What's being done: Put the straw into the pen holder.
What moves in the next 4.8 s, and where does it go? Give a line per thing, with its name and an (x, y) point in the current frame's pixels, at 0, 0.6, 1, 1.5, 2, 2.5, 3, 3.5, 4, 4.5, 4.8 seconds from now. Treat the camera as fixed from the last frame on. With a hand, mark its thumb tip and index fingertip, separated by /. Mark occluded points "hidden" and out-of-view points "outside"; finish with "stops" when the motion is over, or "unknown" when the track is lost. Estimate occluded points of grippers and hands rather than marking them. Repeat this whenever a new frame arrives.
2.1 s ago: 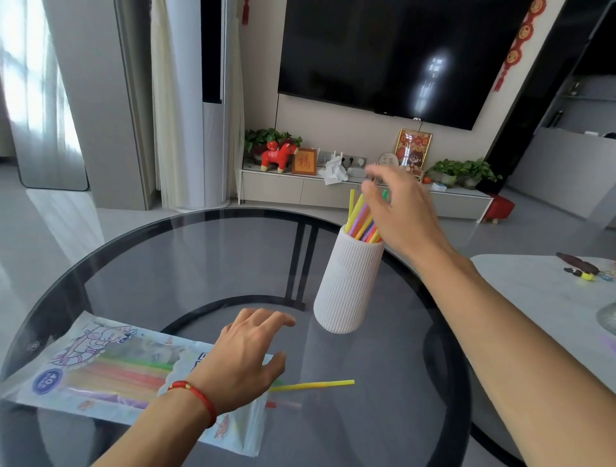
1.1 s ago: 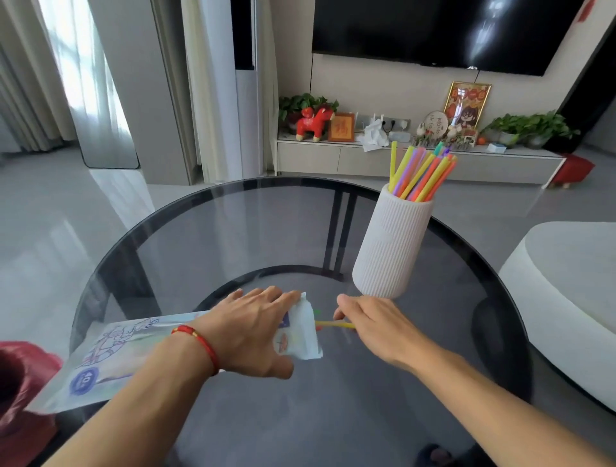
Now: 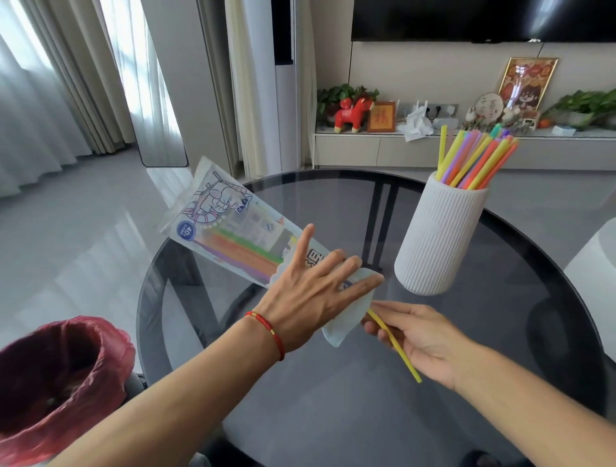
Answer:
light blue plastic straw wrapper: (269, 248) (261, 259) (244, 284) (246, 297) (231, 305) stops
bunch of multicolored straws: (284, 272) (299, 289) (344, 299) (368, 305) (381, 287) (498, 253) (443, 227) (452, 230) (446, 236) (459, 238) (474, 240)
small bunch of pink and yellow straws: hidden (241, 268) (249, 298) (302, 326) stops
left hand: (311, 304)/(374, 267) (308, 306)/(363, 258) (290, 319)/(341, 260) (359, 308)/(350, 298) (366, 296)/(355, 291) (352, 326)/(345, 314) (367, 328)/(367, 306) (376, 332)/(372, 304) (376, 331)/(373, 305) (377, 332)/(373, 305) (414, 299)/(395, 302)
right hand: (367, 309)/(358, 311) (357, 302)/(348, 307) (402, 304)/(394, 296) (419, 300)/(400, 303) (374, 273)/(372, 278) (483, 237)/(478, 243) (411, 235)/(436, 263) (425, 237)/(428, 245) (418, 240)/(425, 256) (432, 247)/(435, 266) (444, 233)/(436, 256)

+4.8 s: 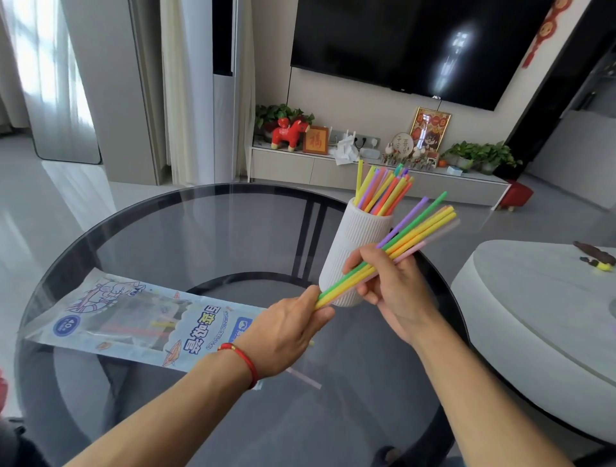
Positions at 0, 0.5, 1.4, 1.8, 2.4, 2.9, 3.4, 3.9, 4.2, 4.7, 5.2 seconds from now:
light blue plastic straw wrapper: (149, 325) (149, 325) (149, 325) (149, 325) (149, 325) (163, 320) (176, 275) (188, 213) (146, 301) (168, 332) (153, 324)
bunch of multicolored straws: (380, 258) (513, 189) (397, 160) (378, 174) (365, 199) (375, 195) stops
small bunch of pink and yellow straws: (226, 345) (226, 345) (226, 345) (226, 345) (226, 345) (234, 335) (237, 315) (245, 288) (275, 306) (320, 298) (381, 263)
left hand: (332, 309)/(317, 313) (300, 300)/(299, 262) (301, 298)/(305, 269) (299, 300)/(304, 270) (287, 300)/(290, 261) (253, 389)/(273, 299) (262, 359)/(287, 278) (239, 332)/(297, 260) (238, 356)/(259, 272) (281, 315)/(273, 319) (287, 342)/(286, 316)
right hand: (357, 252)/(351, 271) (456, 176)/(440, 184) (388, 149)/(394, 174) (375, 160)/(395, 109) (368, 158)/(371, 143) (291, 377)/(290, 331) (291, 324)/(294, 347) (273, 314)/(254, 337) (314, 309)/(303, 318) (387, 272)/(341, 293) (359, 256)/(351, 280)

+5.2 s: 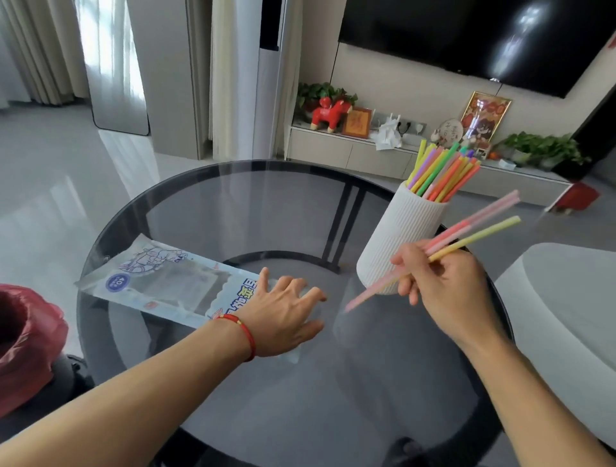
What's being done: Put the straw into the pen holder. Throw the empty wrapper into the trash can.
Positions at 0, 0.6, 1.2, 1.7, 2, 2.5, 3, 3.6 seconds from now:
light blue plastic straw wrapper: (193, 291) (193, 291) (193, 291) (193, 291) (193, 291) (193, 291) (186, 321) outside
small bunch of pink and yellow straws: (438, 250) (554, 196) (482, 126) (468, 141) (454, 159) (433, 179) (432, 177) hidden
left hand: (322, 321)/(322, 296) (340, 323)/(342, 298) (340, 319)/(343, 295) (337, 315)/(341, 290) (336, 314)/(341, 288) (327, 316)/(329, 278) (212, 297)/(221, 278) outside
right hand: (409, 242)/(397, 266) (505, 175)/(479, 190) (454, 129)/(454, 152) (472, 110)/(569, 12) (458, 115)/(546, 33) (459, 122)/(449, 117) (260, 311)/(274, 296) outside

